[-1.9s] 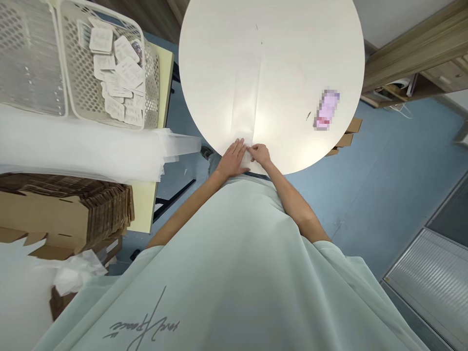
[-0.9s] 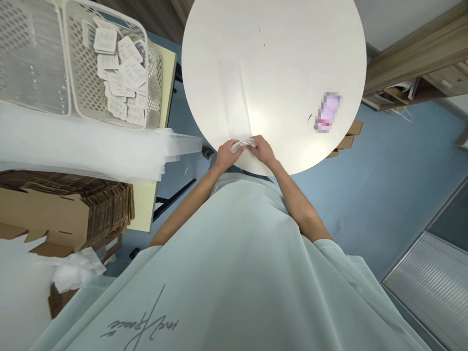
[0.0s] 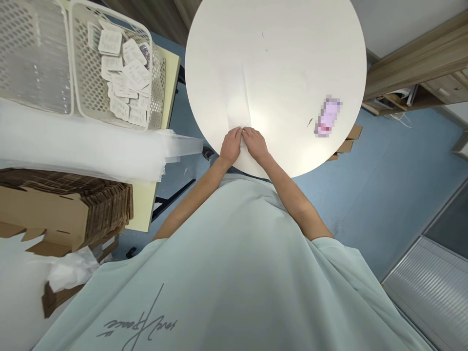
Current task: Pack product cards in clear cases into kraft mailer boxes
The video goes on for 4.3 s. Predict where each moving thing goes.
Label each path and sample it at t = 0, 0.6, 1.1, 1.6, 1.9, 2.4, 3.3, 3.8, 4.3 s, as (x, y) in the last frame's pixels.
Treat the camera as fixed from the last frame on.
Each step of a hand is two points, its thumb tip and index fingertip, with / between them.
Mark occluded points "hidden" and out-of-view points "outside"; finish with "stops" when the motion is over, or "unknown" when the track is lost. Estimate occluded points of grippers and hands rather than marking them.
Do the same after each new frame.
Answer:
white foam wrap around a card case: (237, 109) (240, 127) (239, 122) (238, 119) (238, 118) (239, 138) (238, 132) (239, 129) (241, 149)
left hand: (243, 138)/(244, 129) (244, 156)/(244, 146) (238, 146)/(236, 144) (238, 138)/(232, 134) (245, 137)/(244, 125) (241, 166)/(242, 148) (235, 145)/(231, 144) (243, 140)/(242, 126) (239, 166)/(241, 150)
right hand: (245, 137)/(239, 133) (248, 161)/(243, 149) (247, 145)/(247, 142) (249, 136)/(250, 132) (247, 137)/(241, 128) (248, 162)/(243, 149) (247, 141)/(248, 143) (240, 139)/(236, 127) (244, 164)/(241, 152)

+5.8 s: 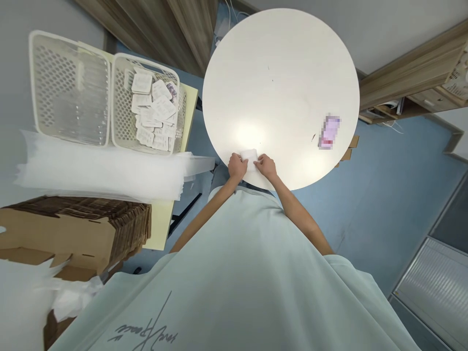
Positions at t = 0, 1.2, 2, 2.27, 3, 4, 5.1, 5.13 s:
white foam wrap around a card case: (249, 158) (223, 144) stops
kraft mailer box: (55, 242) (55, 242) (75, 226) (86, 219) (91, 218) (51, 186) (260, 143) (260, 143)
left hand: (246, 161)/(242, 157) (199, 162)/(196, 157) (123, 232)/(116, 233) (120, 233)/(119, 234) (107, 238)/(120, 233) outside/(17, 280) (260, 174)/(270, 170) (259, 175)/(269, 170)
right hand: (255, 163)/(257, 161) (237, 158)/(239, 158) (200, 184)/(203, 180) (167, 206)/(172, 201) (136, 232)/(129, 224) outside/(82, 233) (289, 163)/(287, 174) (288, 164)/(287, 174)

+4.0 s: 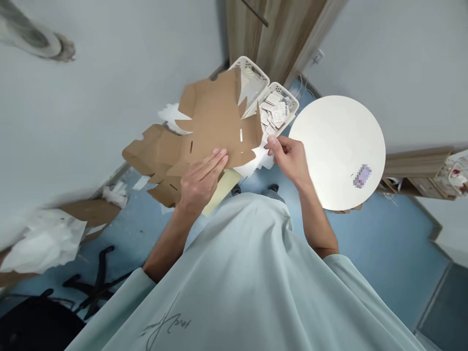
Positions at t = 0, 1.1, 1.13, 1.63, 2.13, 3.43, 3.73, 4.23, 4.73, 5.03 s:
kraft mailer box: (216, 125) (327, 164) (326, 164) (322, 165) (321, 165) (319, 167) stops
left hand: (218, 167)/(231, 157) (308, 183)/(314, 184) (308, 184)/(313, 185) (296, 180)/(298, 174) (299, 176)/(299, 163) (296, 169)/(296, 162) (299, 172)/(298, 171) (302, 173)/(300, 172) (300, 174)/(296, 174) (300, 174)/(296, 174)
right hand: (268, 142)/(262, 151) (335, 182)/(330, 190) (334, 183)/(329, 190) (327, 173)/(332, 168) (311, 177)/(326, 163) (308, 186)/(322, 168) (307, 187)/(321, 168) (307, 187)/(322, 168) (309, 187)/(320, 169) (310, 187)/(319, 170)

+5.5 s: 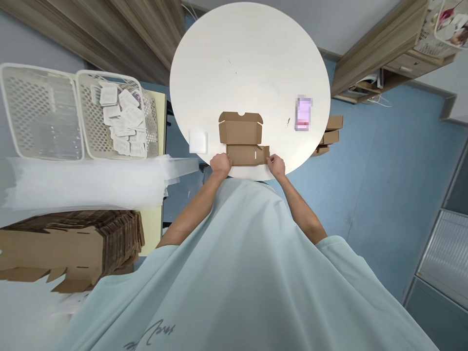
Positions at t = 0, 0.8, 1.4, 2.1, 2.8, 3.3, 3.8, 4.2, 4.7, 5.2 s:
white foam wrap around a card case: (198, 141) (198, 141) (198, 141) (198, 141) (208, 151) (237, 156) (245, 153) (245, 155) (246, 157) (248, 148)
left hand: (227, 161)/(226, 161) (227, 161)/(227, 162) (229, 161)/(228, 163) (203, 148)/(187, 141) (205, 158)/(197, 151) (231, 160)/(232, 154) (236, 155)/(232, 147) (237, 158)/(237, 150) (239, 156)/(239, 152) (225, 129)/(210, 117)
right hand: (268, 158)/(268, 161) (256, 155)/(256, 159) (257, 155)/(257, 157) (267, 158)/(267, 162) (253, 151)/(253, 153) (242, 160)/(239, 151) (249, 155)/(252, 159) (251, 156)/(250, 159) (250, 158)/(249, 160) (259, 127)/(265, 123)

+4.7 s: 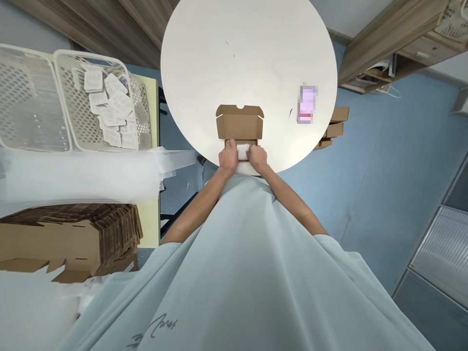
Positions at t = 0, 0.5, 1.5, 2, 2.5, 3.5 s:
kraft mailer box: (241, 134) (241, 134) (241, 129) (242, 137) (242, 139) (242, 143)
left hand: (237, 150)/(238, 145) (222, 120)/(205, 106) (233, 115)/(217, 97) (235, 148)/(227, 133) (227, 154)/(228, 146) (228, 155)/(227, 148)
right hand: (248, 151)/(247, 153) (259, 118)/(265, 114) (248, 115)/(253, 103) (255, 146)/(255, 134) (256, 151)/(257, 144) (258, 154)/(258, 152)

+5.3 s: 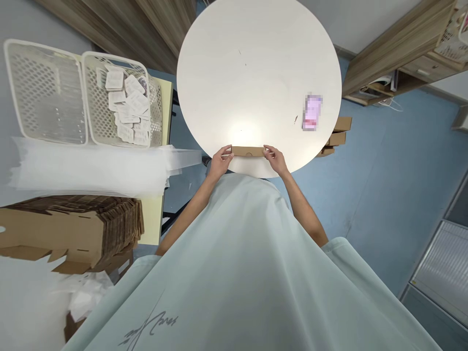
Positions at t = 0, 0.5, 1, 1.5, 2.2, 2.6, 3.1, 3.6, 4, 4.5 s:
kraft mailer box: (248, 151) (247, 152) (247, 152) (249, 156) (265, 170) (293, 193) (328, 180) (355, 153) (337, 144) (321, 138)
left hand: (234, 153)/(232, 146) (234, 152)/(232, 148) (233, 153)/(231, 149) (234, 157)/(231, 154) (257, 179)/(252, 173) (283, 202)/(275, 193) (318, 189)/(310, 181) (347, 160)/(343, 156) (333, 151)/(328, 148) (317, 144)/(315, 142)
right hand: (263, 148)/(261, 146) (263, 149)/(262, 146) (260, 150)/(261, 146) (261, 155)/(259, 150) (278, 175)/(276, 169) (307, 200)/(303, 190) (342, 188)/(334, 185) (365, 161)/(358, 161) (347, 149)/(342, 149) (331, 143)/(327, 142)

